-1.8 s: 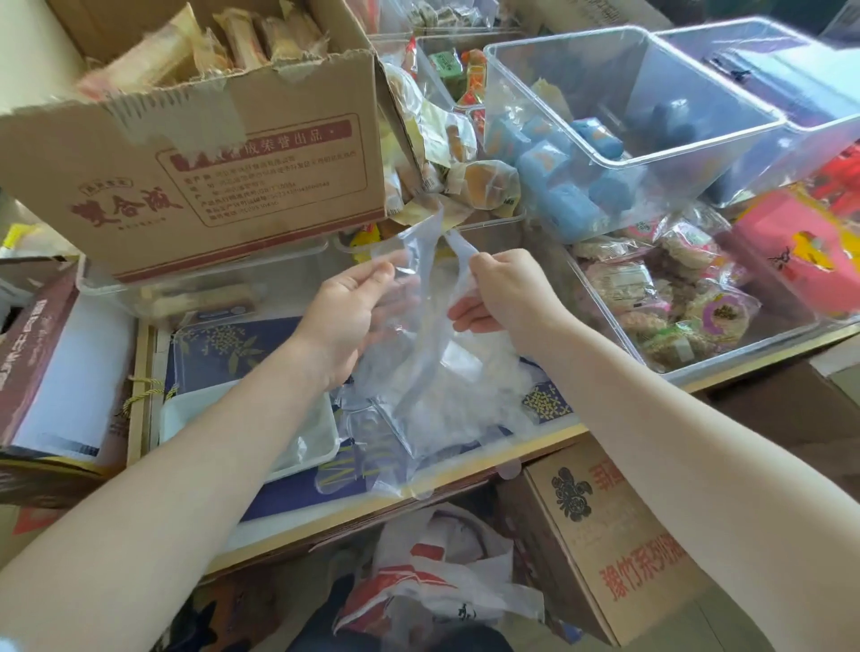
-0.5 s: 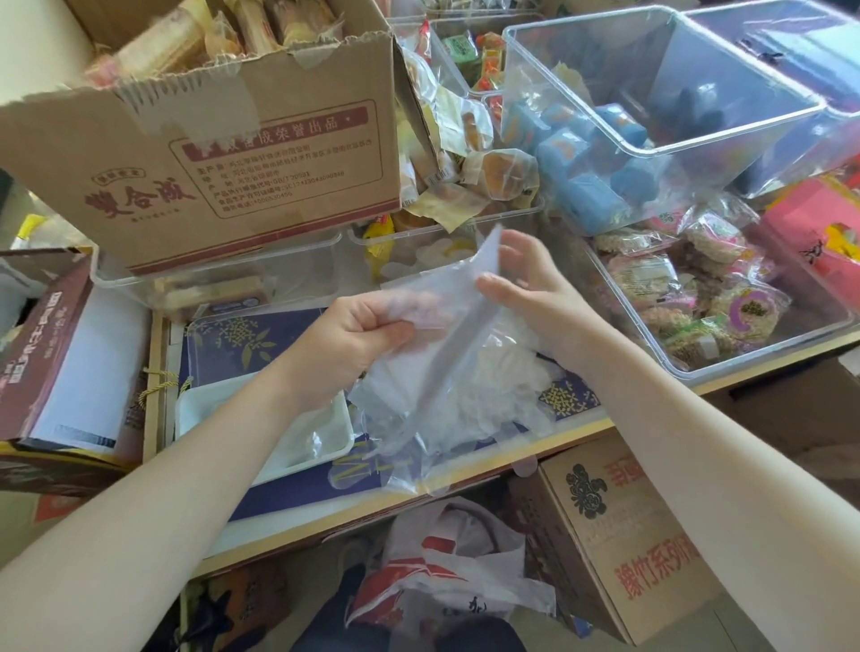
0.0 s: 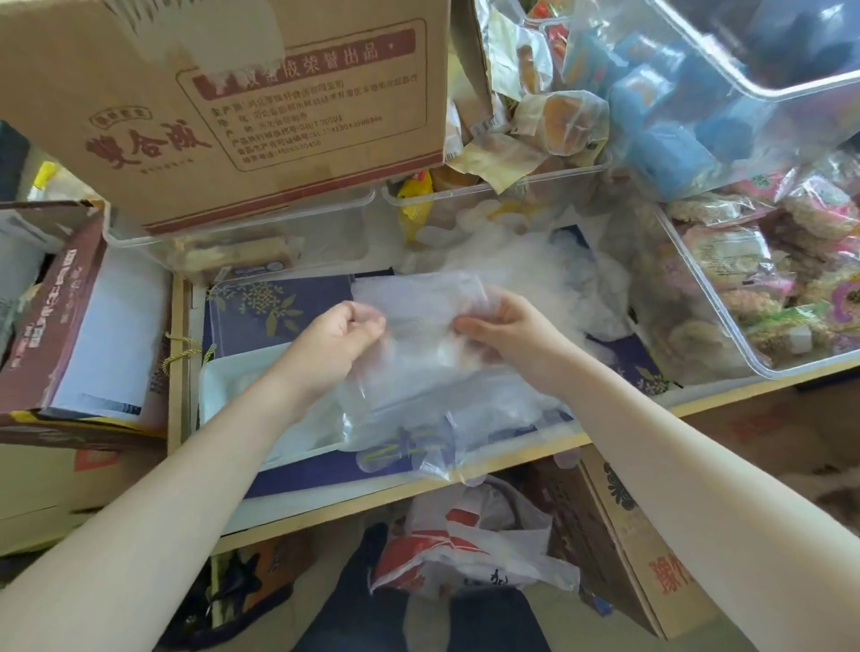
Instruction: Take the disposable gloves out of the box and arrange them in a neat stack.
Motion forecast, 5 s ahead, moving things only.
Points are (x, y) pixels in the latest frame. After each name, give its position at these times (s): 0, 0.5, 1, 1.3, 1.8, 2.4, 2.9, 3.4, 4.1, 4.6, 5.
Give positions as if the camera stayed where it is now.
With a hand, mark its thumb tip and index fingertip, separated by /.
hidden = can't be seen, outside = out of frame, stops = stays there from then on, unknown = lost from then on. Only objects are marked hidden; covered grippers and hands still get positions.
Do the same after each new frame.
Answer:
stack of clear disposable gloves: (419, 363) (357, 371) (354, 356) (366, 328) (392, 317) (423, 212) (465, 283) (463, 296) (452, 313) (416, 358) (384, 356)
clear disposable glove: hidden hidden (478, 358) (501, 339) (543, 324) (602, 280) hidden hidden hidden hidden hidden
left hand: (381, 317)/(389, 318) (318, 314)/(324, 316) (326, 291)/(337, 296) (325, 270)/(340, 271) (353, 258)/(368, 260) (383, 186)/(410, 194) (455, 241)/(486, 226) (441, 255)/(485, 238) (431, 279)/(460, 271) (377, 324)/(390, 324) (339, 311)/(343, 322)
right hand: (453, 323)/(454, 321) (453, 334)/(467, 305) (480, 319)/(483, 324) (523, 292)/(520, 305) (579, 257)/(587, 262) (625, 163)/(629, 184) (536, 179)/(527, 199) (543, 198)/(538, 204) (505, 213)/(524, 208) (455, 287)/(450, 298) (461, 321)/(478, 299)

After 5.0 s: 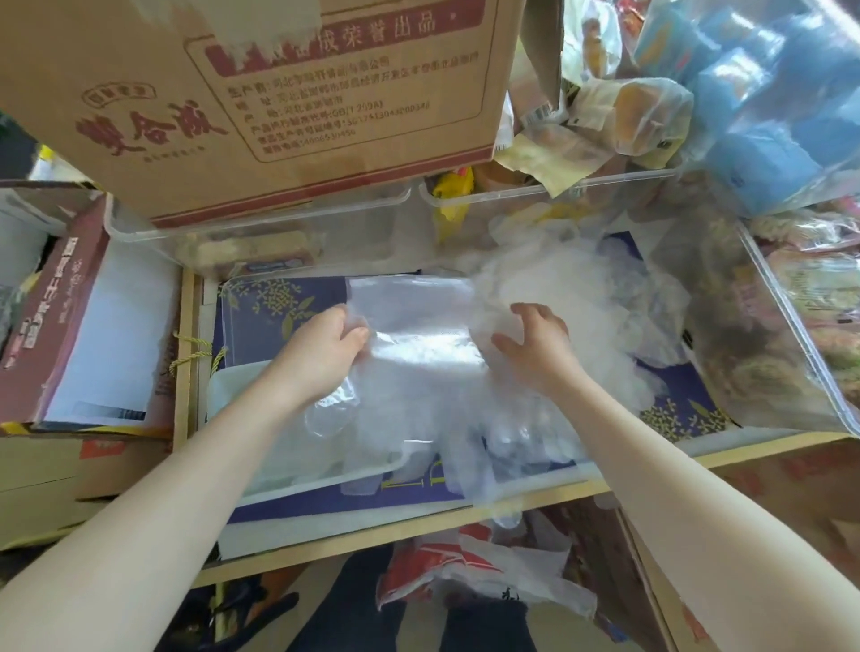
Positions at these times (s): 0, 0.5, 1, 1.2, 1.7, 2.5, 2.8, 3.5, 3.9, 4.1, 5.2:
stack of clear disposable gloves: (410, 376) (399, 344) (437, 323) (447, 329) (400, 318) (497, 318) (555, 451) (573, 428) (546, 424) (510, 431) (380, 401)
clear disposable glove: hidden (529, 372) (582, 354) (565, 381) (561, 414) (606, 513) (620, 508) hidden hidden hidden hidden
left hand: (363, 323)/(367, 335) (386, 302)/(373, 310) (419, 287)/(432, 274) (428, 293)/(433, 286) (360, 283)/(353, 297) (501, 309)/(529, 290) (564, 371)/(599, 368) (554, 391)/(560, 371) (451, 441)/(505, 421) (511, 402)/(500, 374) (345, 337)/(348, 353)
right hand: (495, 337)/(514, 311) (539, 334)/(536, 335) (606, 312)/(590, 312) (609, 337)/(595, 335) (587, 397)/(640, 370) (566, 424)/(548, 393) (543, 398)/(553, 369) (547, 372)/(564, 326) (555, 334)/(554, 343) (517, 358)/(524, 366) (533, 348)/(530, 344)

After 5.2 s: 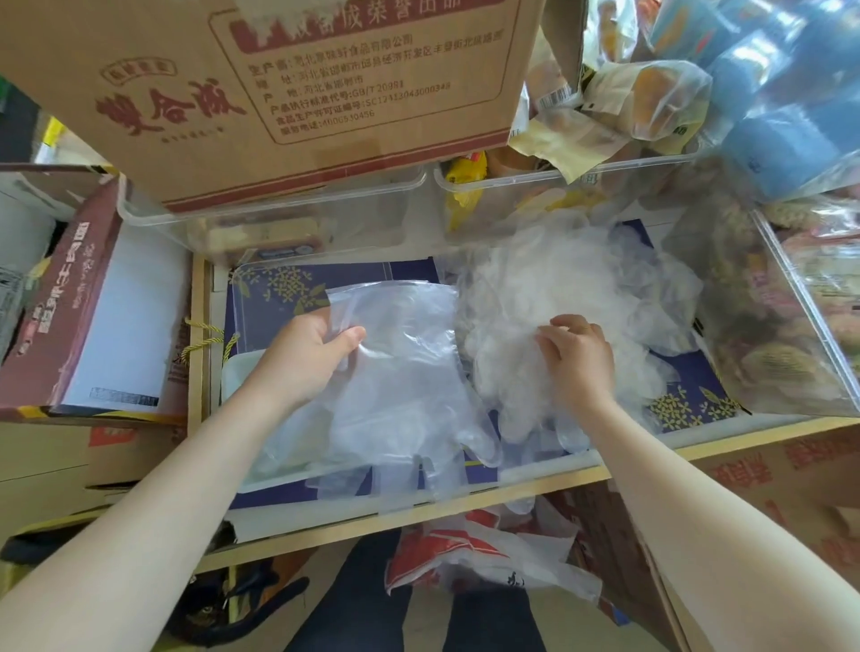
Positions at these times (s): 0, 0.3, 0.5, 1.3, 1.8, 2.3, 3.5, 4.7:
stack of clear disposable gloves: (396, 387) (398, 391) (397, 397) (396, 358) (504, 347) (514, 343) (421, 398) (390, 384)
clear disposable glove: hidden hidden hidden (553, 372) (561, 401) hidden hidden hidden
left hand: (362, 323)/(365, 339) (373, 325)/(376, 338) (367, 333)/(374, 343) (377, 289)/(375, 314) (501, 290)/(513, 304) (467, 263)/(527, 306) (383, 332)/(372, 353) (359, 313)/(369, 305)
right hand: (545, 335)/(541, 332) (515, 408)/(515, 410) (545, 364)/(555, 349) (622, 372)/(600, 375) (577, 284)/(584, 310) (614, 269)/(600, 295) (525, 351)/(564, 303) (553, 350)/(577, 335)

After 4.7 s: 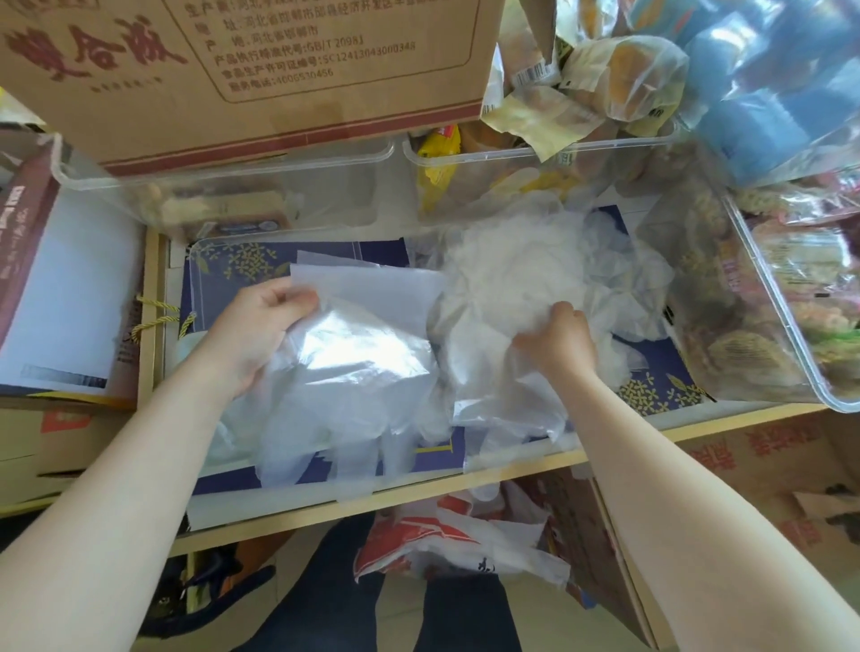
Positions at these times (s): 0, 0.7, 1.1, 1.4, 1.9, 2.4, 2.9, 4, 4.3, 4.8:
stack of clear disposable gloves: (352, 366) (378, 300) (481, 286) (483, 301) (452, 293) (486, 278) (528, 332) (448, 381) (396, 379) (392, 367)
clear disposable glove: (504, 376) (689, 312) (720, 344) (562, 366) (623, 416) (471, 430) hidden hidden hidden hidden
left hand: (320, 291)/(331, 282) (338, 199)/(354, 232) (435, 175)/(467, 198) (497, 241)/(549, 244) (442, 222)/(457, 242) (464, 208)/(486, 229) (510, 263)/(541, 269) (357, 310)/(369, 323) (341, 301)/(337, 322) (352, 286)/(359, 301)
right hand: (524, 336)/(549, 321) (800, 234)/(754, 228) (818, 210)/(764, 195) (666, 228)/(673, 223) (725, 345)/(690, 339) (558, 343)/(557, 353) (617, 218)/(613, 233) (480, 340)/(482, 348) (491, 341)/(495, 326) (522, 327)/(525, 322)

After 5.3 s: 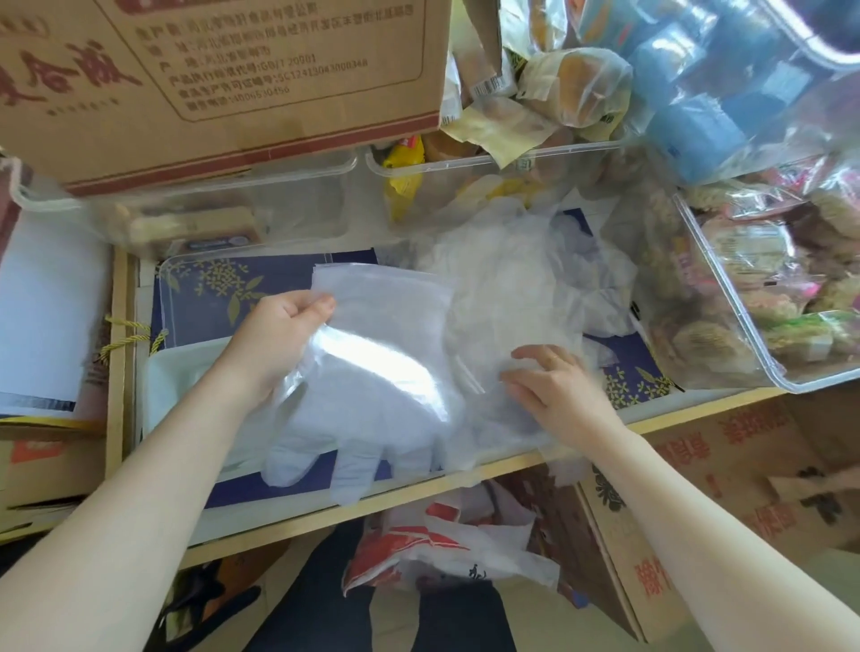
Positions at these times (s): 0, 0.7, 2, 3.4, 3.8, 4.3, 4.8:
stack of clear disposable gloves: (370, 376) (355, 378) (485, 351) (358, 403) (358, 406) (365, 383) (331, 386)
left hand: (331, 293)/(336, 287) (305, 297)/(315, 307) (446, 302)/(464, 312) (321, 318)/(329, 324) (341, 327)/(355, 334) (336, 301)/(347, 314) (273, 314)/(289, 316)
right hand: (510, 383)/(505, 387) (596, 332)/(588, 351) (554, 279)/(549, 300) (488, 345)/(512, 300) (508, 330)/(511, 318) (490, 412)/(473, 390) (446, 330)/(458, 285)

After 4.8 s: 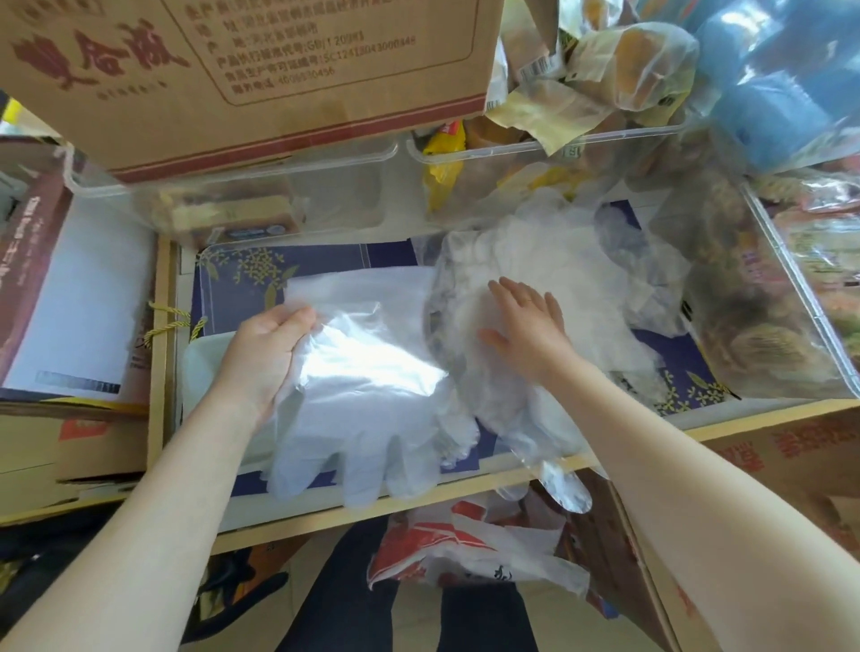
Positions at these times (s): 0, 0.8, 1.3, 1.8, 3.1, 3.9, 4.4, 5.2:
stack of clear disposable gloves: (365, 379) (401, 323) (548, 304) (573, 324) (479, 335) (429, 365) (480, 325) (465, 349)
clear disposable glove: (517, 376) (618, 284) hidden hidden hidden hidden hidden hidden
clear disposable glove: hidden hidden hidden hidden hidden (554, 353) (594, 335) hidden
left hand: (309, 304)/(325, 306) (352, 237)/(371, 263) (523, 238)/(548, 269) (561, 259)/(590, 302) (434, 333)/(447, 318) (412, 289)/(417, 291) (466, 271)/(484, 273) (435, 294)/(452, 314)
right hand: (482, 325)/(495, 279) (679, 205)/(678, 221) (587, 251)/(582, 264) (550, 242)/(548, 274) (541, 304)/(526, 289) (590, 295)/(606, 277) (643, 262)/(635, 270) (446, 317)/(439, 318)

